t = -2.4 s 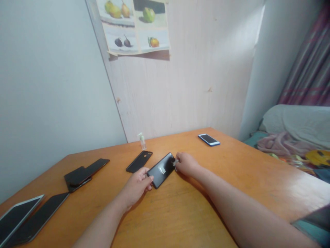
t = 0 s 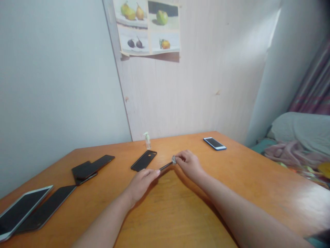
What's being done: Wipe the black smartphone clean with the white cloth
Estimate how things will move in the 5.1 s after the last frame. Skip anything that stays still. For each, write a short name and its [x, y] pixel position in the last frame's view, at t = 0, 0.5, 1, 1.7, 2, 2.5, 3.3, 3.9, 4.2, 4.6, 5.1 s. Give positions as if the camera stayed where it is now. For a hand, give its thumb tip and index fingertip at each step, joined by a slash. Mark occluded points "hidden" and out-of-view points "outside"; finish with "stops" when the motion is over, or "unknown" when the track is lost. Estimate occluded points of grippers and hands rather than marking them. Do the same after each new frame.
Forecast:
black smartphone: [164, 168] [159, 175] [160, 176] [165, 168] [164, 167] [163, 172] [170, 184] [166, 184] [164, 182] [161, 186] [161, 186]
small white cloth: [174, 160] [163, 170] [162, 171] [175, 159] [176, 157] [175, 159] [175, 167] [173, 169] [153, 182] [161, 175] [158, 177]
left hand: [159, 171]/[160, 177] [160, 172]/[160, 180] [160, 173]/[161, 180] [158, 171]/[158, 179] [154, 168]/[153, 181] [153, 166]/[155, 176] [173, 211]/[167, 172] [160, 207]/[155, 178] [161, 205]/[153, 185] stops
right hand: [177, 158]/[176, 160] [167, 169]/[164, 170] [166, 169]/[163, 171] [177, 158]/[176, 161] [177, 155]/[177, 159] [176, 155]/[177, 160] [177, 164]/[178, 167] [178, 170]/[175, 171] [159, 191]/[153, 184] [164, 182]/[162, 174] [164, 187]/[160, 178]

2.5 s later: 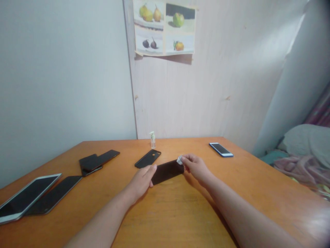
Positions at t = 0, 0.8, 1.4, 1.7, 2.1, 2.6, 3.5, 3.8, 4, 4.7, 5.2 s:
black smartphone: [167, 172] [173, 186] [168, 185] [167, 182] [164, 186] [164, 186] [166, 185] [167, 184] [167, 183] [166, 187] [166, 187]
small white cloth: [179, 161] [179, 170] [177, 171] [156, 182] [164, 175] [162, 177] [170, 176] [171, 176] [168, 183] [164, 185] [165, 182]
left hand: [157, 166]/[158, 176] [175, 214]/[171, 173] [162, 208]/[158, 178] [163, 205]/[156, 184] [163, 204]/[156, 183] [163, 204]/[156, 184] [163, 204]/[155, 183] [161, 200]/[155, 183] [158, 198]/[155, 184] [167, 181]/[166, 181] [164, 181]/[164, 182]
right hand: [181, 157]/[182, 162] [181, 167]/[181, 169] [181, 172]/[178, 174] [162, 192]/[156, 184] [168, 183]/[165, 175] [167, 188]/[163, 178] [172, 187]/[169, 178] [177, 185]/[169, 181] [175, 186]/[168, 188] [166, 177]/[169, 176] [166, 176]/[169, 173]

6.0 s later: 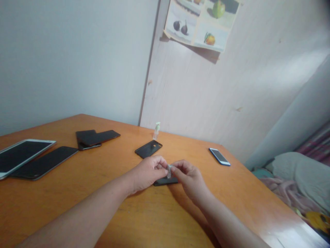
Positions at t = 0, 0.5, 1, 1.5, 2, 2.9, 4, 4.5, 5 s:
black smartphone: [168, 180] [166, 176] [165, 174] [165, 173] [162, 174] [157, 174] [167, 175] [168, 175] [169, 172]
small white cloth: [169, 172] [168, 173] [165, 177] [165, 176] [164, 173] [159, 172] [173, 168] hidden hidden
left hand: [169, 172]/[168, 170] [159, 187]/[160, 170] [156, 183]/[160, 170] [156, 184]/[160, 166] [155, 184]/[160, 165] [153, 185]/[160, 163] [154, 184]/[160, 164] [156, 184]/[159, 172] [161, 185]/[160, 169]
right hand: [172, 168]/[172, 170] [173, 178]/[168, 179] [170, 180]/[164, 182] [171, 181]/[164, 180] [167, 177]/[164, 176] [162, 175]/[157, 175] [174, 168]/[173, 170] [181, 168]/[180, 171] [181, 166]/[181, 168]

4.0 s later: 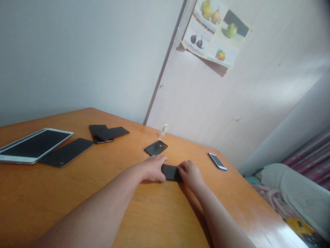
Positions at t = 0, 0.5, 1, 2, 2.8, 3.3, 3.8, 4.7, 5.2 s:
small white cloth: [179, 167] hidden hidden hidden [173, 167] [172, 167] [172, 170] [180, 174] [175, 175]
left hand: [162, 180]/[167, 163] [165, 181]/[167, 170] [169, 182]/[167, 168] stops
right hand: [180, 167]/[178, 169] [186, 168]/[184, 171] [186, 166]/[186, 169] [179, 167]/[175, 165] [175, 174]/[170, 167] [177, 178]/[171, 168] [178, 182]/[170, 171] [186, 185]/[178, 176] [182, 188]/[173, 178]

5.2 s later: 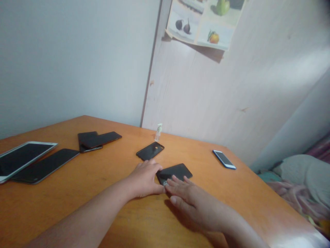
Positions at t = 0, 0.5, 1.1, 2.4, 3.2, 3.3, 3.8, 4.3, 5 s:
small white cloth: [166, 183] [165, 185] [174, 178] [161, 179] [177, 175] [178, 174] [186, 172] [186, 172] [185, 167]
left hand: [165, 190]/[162, 174] [163, 190]/[164, 174] [163, 191]/[163, 174] [162, 190]/[163, 165] [164, 191]/[162, 162] [163, 188]/[163, 162] [163, 189]/[163, 171] stops
right hand: [174, 200]/[165, 187] [173, 200]/[163, 187] [179, 187]/[173, 179] [168, 190]/[161, 180] [168, 179]/[164, 169] [164, 184]/[158, 173] [188, 179]/[182, 177] [187, 180]/[181, 177] [183, 175]/[180, 169]

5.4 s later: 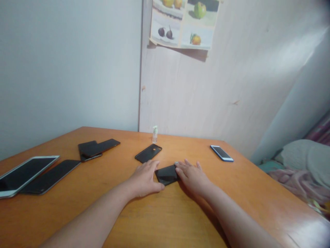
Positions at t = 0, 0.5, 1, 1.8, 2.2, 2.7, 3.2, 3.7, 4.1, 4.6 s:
small white cloth: [177, 164] [173, 164] [183, 165] [167, 181] [165, 182] [173, 178] [170, 179] [166, 183] [173, 176] [172, 175]
right hand: [176, 170]/[174, 166] [173, 170]/[171, 164] [181, 174]/[179, 167] [174, 192]/[166, 183] [172, 194]/[163, 186] [177, 187]/[172, 183] [175, 187]/[169, 183] [171, 192]/[165, 189] [175, 184]/[172, 181] [174, 183]/[171, 180]

